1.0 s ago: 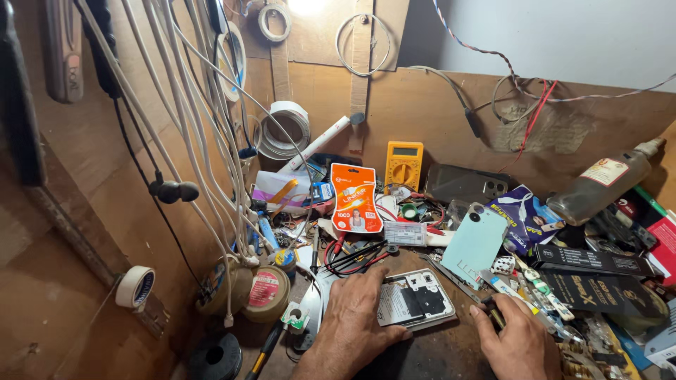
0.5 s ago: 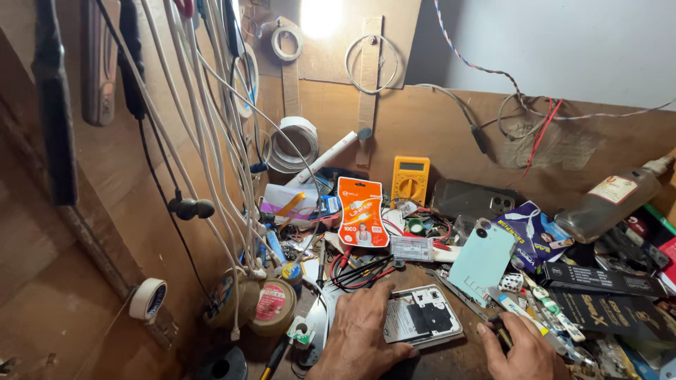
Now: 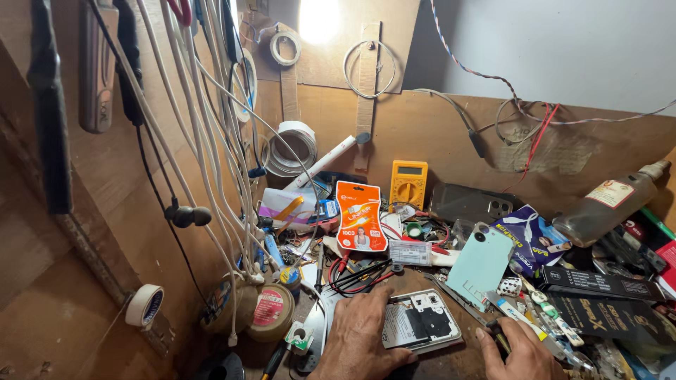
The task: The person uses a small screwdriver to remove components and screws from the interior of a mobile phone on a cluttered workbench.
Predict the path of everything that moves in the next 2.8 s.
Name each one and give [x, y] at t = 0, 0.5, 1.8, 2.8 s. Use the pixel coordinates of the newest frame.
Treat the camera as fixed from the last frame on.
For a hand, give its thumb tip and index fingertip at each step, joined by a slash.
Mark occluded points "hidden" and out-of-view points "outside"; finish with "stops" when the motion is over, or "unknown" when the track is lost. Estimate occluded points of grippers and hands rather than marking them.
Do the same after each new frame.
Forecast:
small dark-handled screwdriver: [496, 334] [496, 335] [493, 335] [481, 321]
left hand: [410, 359]/[390, 290] [409, 359]/[386, 288] [410, 358]/[390, 290] [421, 376]/[400, 297]
right hand: [484, 336]/[499, 323] [483, 334]/[496, 330] [481, 336]/[492, 327] [484, 319]/[497, 307]

